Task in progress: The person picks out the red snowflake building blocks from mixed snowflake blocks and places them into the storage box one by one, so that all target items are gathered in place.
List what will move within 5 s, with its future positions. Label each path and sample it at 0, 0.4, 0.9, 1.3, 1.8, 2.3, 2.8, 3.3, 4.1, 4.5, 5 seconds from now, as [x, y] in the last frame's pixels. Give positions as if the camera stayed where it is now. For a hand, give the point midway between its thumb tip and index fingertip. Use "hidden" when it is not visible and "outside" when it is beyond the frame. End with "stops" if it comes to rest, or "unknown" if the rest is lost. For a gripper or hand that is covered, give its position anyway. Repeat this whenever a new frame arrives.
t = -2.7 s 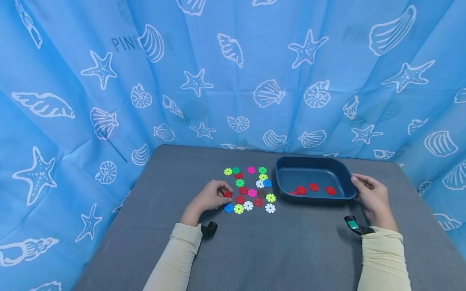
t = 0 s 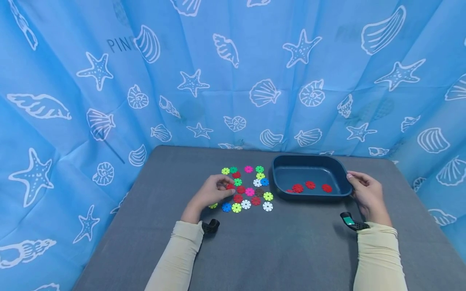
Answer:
red snowflake block: [230, 187] [236, 184] [246, 180] [258, 180] [268, 179] [274, 178] [279, 177] [287, 191] stops
left hand: [239, 188] [245, 184] [256, 181] [268, 182] [277, 180] [284, 178] [289, 177] [289, 176] [268, 170] [256, 172] [247, 178]

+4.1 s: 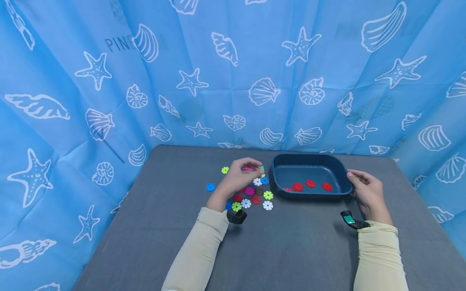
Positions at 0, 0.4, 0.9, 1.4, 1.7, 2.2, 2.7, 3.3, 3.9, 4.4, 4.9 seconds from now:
left hand: [268, 169] [256, 171] [247, 177] [243, 183] [242, 186] [243, 189] [243, 194] stops

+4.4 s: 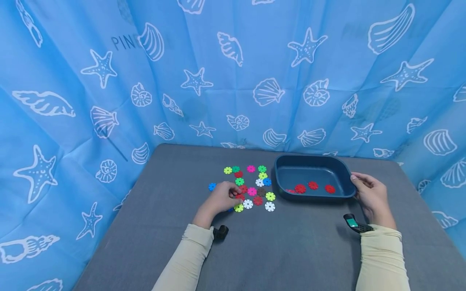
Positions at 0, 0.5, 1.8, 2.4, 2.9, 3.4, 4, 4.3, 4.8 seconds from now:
red snowflake block: [240, 196] [240, 196] [248, 191] [262, 186] [274, 183] [280, 180] [284, 179] [284, 183] [294, 188]
left hand: [247, 198] [246, 197] [253, 190] [267, 185] [278, 181] [284, 179] [288, 178] [290, 179] [286, 178]

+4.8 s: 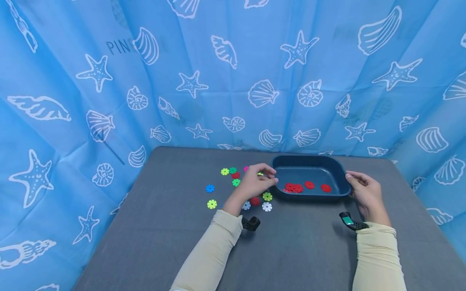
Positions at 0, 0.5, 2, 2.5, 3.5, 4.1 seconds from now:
left hand: [282, 178] [270, 181] [264, 198] stops

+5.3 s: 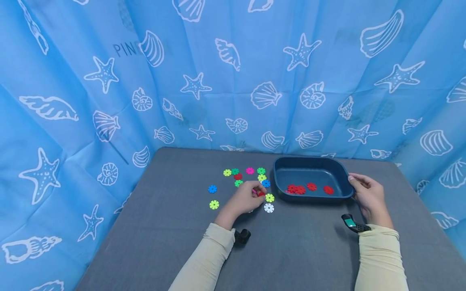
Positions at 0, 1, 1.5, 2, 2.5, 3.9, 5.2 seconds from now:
red snowflake block: [260, 194] [271, 186] [276, 182] [281, 180] [285, 190] stops
left hand: [270, 195] [281, 186] [286, 184] [290, 182] [291, 178] [255, 163] [244, 174]

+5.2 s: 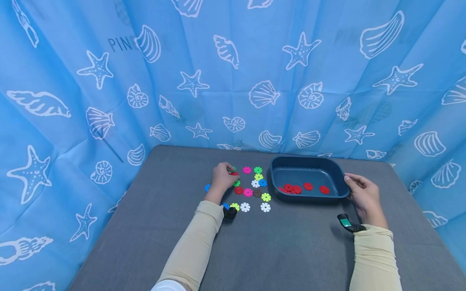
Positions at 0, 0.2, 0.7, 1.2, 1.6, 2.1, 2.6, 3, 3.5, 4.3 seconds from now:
red snowflake block: [234, 174] [235, 174] [236, 174] [234, 172] [237, 172] [244, 171] [252, 172] [259, 174] [268, 175] [273, 176]
left hand: [241, 174] [242, 174] [243, 174] [242, 173] [246, 171] [253, 172] [261, 172] [268, 174] [276, 176] [281, 176]

